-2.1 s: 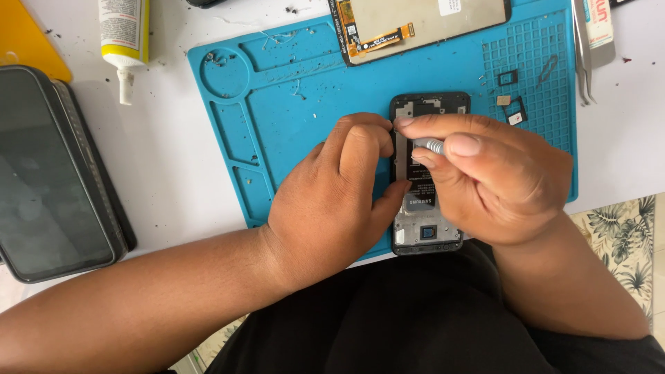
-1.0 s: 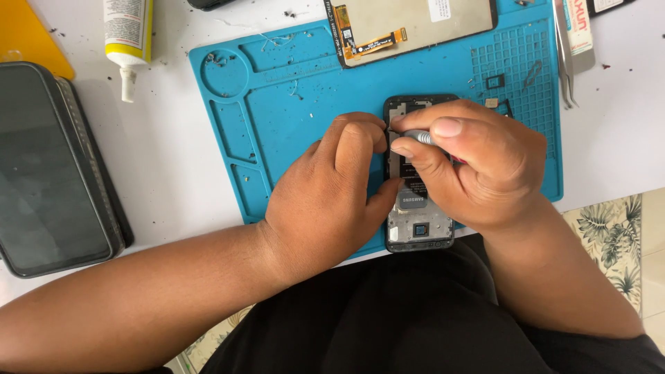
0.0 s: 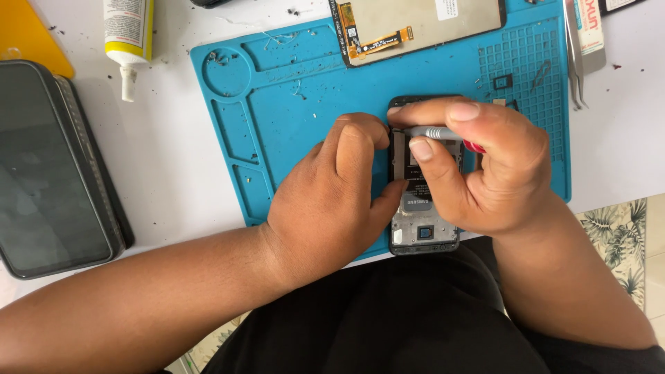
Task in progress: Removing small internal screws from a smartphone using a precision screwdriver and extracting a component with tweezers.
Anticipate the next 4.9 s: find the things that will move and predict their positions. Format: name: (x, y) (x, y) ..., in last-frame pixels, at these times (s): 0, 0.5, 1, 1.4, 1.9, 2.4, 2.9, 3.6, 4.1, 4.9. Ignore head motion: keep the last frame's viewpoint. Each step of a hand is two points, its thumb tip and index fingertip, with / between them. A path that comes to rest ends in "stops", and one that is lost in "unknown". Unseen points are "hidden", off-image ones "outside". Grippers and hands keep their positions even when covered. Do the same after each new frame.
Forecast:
silver precision screwdriver with red cap: (436, 133) (443, 130) (435, 140) (573, 98) (576, 102) (579, 96) (475, 125) (407, 141) hidden hidden
opened Samsung phone frame: (425, 175) (426, 178) (424, 179) (427, 178) (428, 176) (428, 175) (426, 173) (424, 177) (422, 180) (422, 191)
left hand: (395, 178)/(376, 146) (395, 176)/(378, 147) (394, 181)/(377, 148) (401, 186)/(394, 130) (412, 200)/(402, 130) (412, 201)/(402, 130) (407, 189)/(383, 162) (405, 194)/(380, 165) (390, 184)/(380, 166) (407, 180)/(389, 146)
right hand: (420, 142)/(450, 111) (414, 139)/(454, 107) (405, 148)/(451, 126) (462, 121)/(568, 72) (502, 107)/(627, 76) (544, 89)/outside (443, 131)/(538, 84) (482, 152)/(485, 178) (478, 124)/(488, 170) (476, 137)/(470, 172)

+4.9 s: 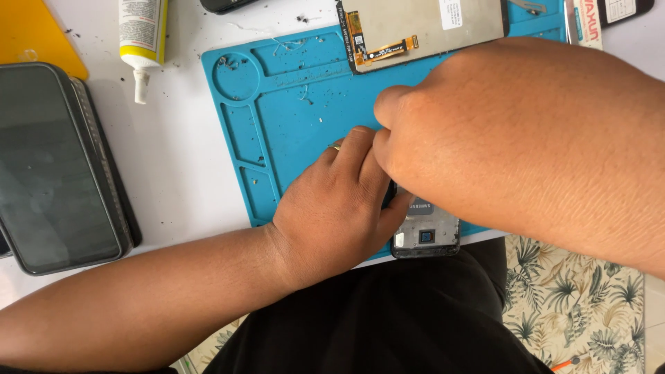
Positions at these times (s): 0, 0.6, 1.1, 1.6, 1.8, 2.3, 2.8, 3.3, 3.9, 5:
silver precision screwdriver with red cap: hidden hidden (630, 74) (614, 77) (594, 86) (611, 88) (588, 102) (535, 144) (535, 152) (574, 181)
opened Samsung phone frame: (426, 192) (429, 184) (433, 177) (440, 171) (440, 171) (439, 172) (439, 170) stops
left hand: (411, 182)/(394, 148) (408, 197)/(388, 162) (413, 194)/(408, 128) (418, 192)/(412, 143) (419, 197)/(419, 139) (419, 206)/(424, 131) (421, 195)/(422, 133) (413, 164)/(414, 141) (411, 160)/(413, 151) (414, 179)/(409, 145)
right hand: (480, 140)/(474, 174) (496, 124)/(487, 152) outside (582, 62)/outside (554, 70)/outside (568, 77)/outside (543, 107)/outside (492, 152)/(559, 98) (493, 159)/(566, 113) (532, 174)/(543, 148)

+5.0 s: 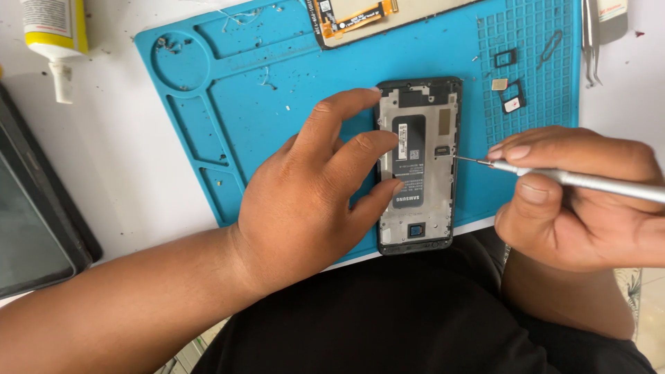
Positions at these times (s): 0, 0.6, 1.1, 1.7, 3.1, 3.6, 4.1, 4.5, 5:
silver precision screwdriver with red cap: (577, 180) (549, 177) (542, 176) (514, 184) (499, 186) (504, 181) (500, 184) (504, 180) (501, 185)
right hand: (528, 171)/(541, 140) (495, 178)/(492, 137) (490, 175)/(482, 146) (461, 185)/(570, 195) (520, 205)/(477, 164) (462, 186)/(541, 187) (486, 191)/(508, 189) (462, 181)/(545, 185) (475, 190)/(539, 189)

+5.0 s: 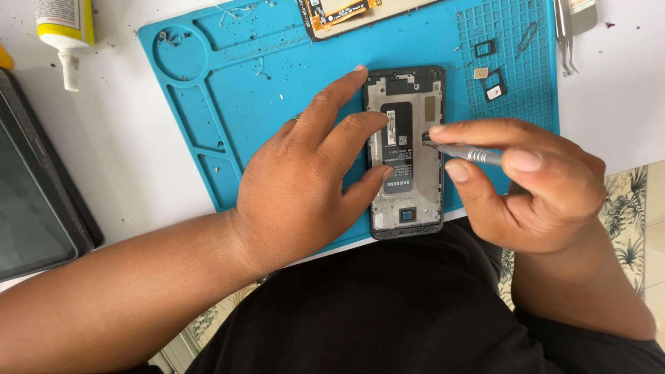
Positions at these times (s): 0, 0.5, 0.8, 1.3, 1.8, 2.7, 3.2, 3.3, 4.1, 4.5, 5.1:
silver precision screwdriver with red cap: (477, 155) (570, 115) (633, 49) (572, 50) (572, 56) (503, 127) (505, 134) (504, 142) (498, 166) (518, 165) (525, 144)
left hand: (384, 169)/(379, 121) (392, 183)/(393, 114) (405, 203)/(408, 99) (398, 186)/(397, 106) (397, 177)/(396, 117) (391, 159)/(392, 142) (385, 154)/(390, 150) (384, 154)/(388, 148) (386, 154)/(390, 146) (391, 164)/(392, 131) (381, 170)/(400, 139)
right hand: (457, 166)/(506, 148) (516, 124)/outside (576, 55)/outside (519, 50)/outside (527, 50)/outside (465, 139)/(628, 64) (458, 150)/(627, 81) (458, 154)/(627, 97) (449, 174)/(621, 146) (464, 176)/(448, 130) (487, 149)/(532, 101)

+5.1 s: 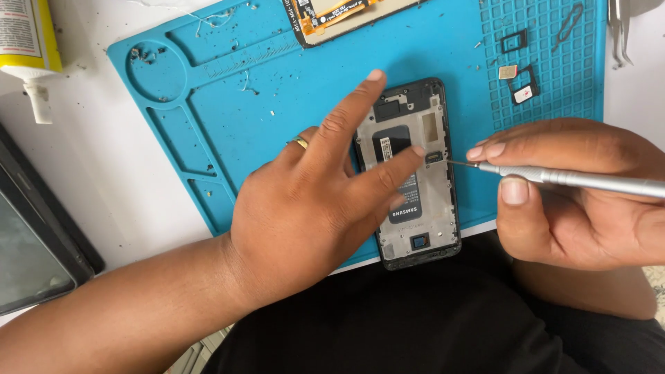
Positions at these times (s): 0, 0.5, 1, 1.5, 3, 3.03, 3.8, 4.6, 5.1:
silver precision screwdriver with red cap: (566, 178) (565, 172) (563, 171) (553, 181) (514, 186) (517, 187) (517, 199) (531, 179) (524, 189)
left hand: (391, 189)/(411, 160) (402, 227)/(427, 172) (401, 224)/(425, 171) (400, 217)/(420, 169) (401, 214)/(415, 171) (400, 214)/(415, 171) (399, 216)/(420, 169) (401, 217)/(416, 161) (400, 217)/(416, 164)
right hand: (517, 173)/(580, 132) (520, 163)/(502, 141) (519, 167)/(622, 166) (515, 175)/(648, 208) (512, 198)/(565, 207) (510, 198)/(563, 210) (497, 200)/(547, 223) (502, 186)/(492, 150) (491, 183)/(587, 209)

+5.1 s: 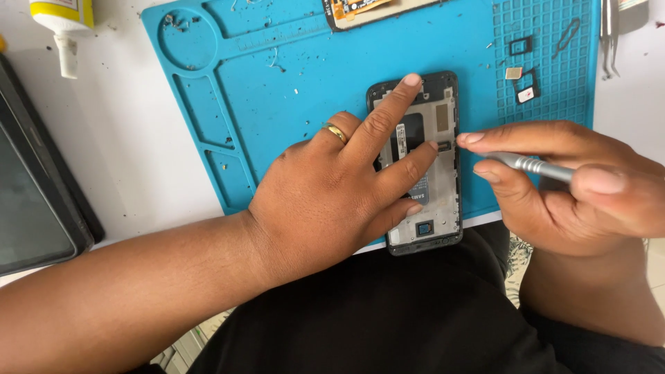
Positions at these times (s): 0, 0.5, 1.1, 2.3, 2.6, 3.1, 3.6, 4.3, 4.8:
silver precision screwdriver with red cap: (532, 165) (564, 183) (541, 192) (495, 188) (505, 194) (496, 198) (513, 188) (583, 151) (568, 165)
right hand: (495, 169)/(599, 165) (506, 183)/(494, 141) (487, 187)/(479, 147) (471, 198)/(524, 206) (532, 212)/(457, 160) (513, 226)/(453, 160) (469, 182)/(603, 205) (544, 144)/outside (506, 164)/(507, 128)

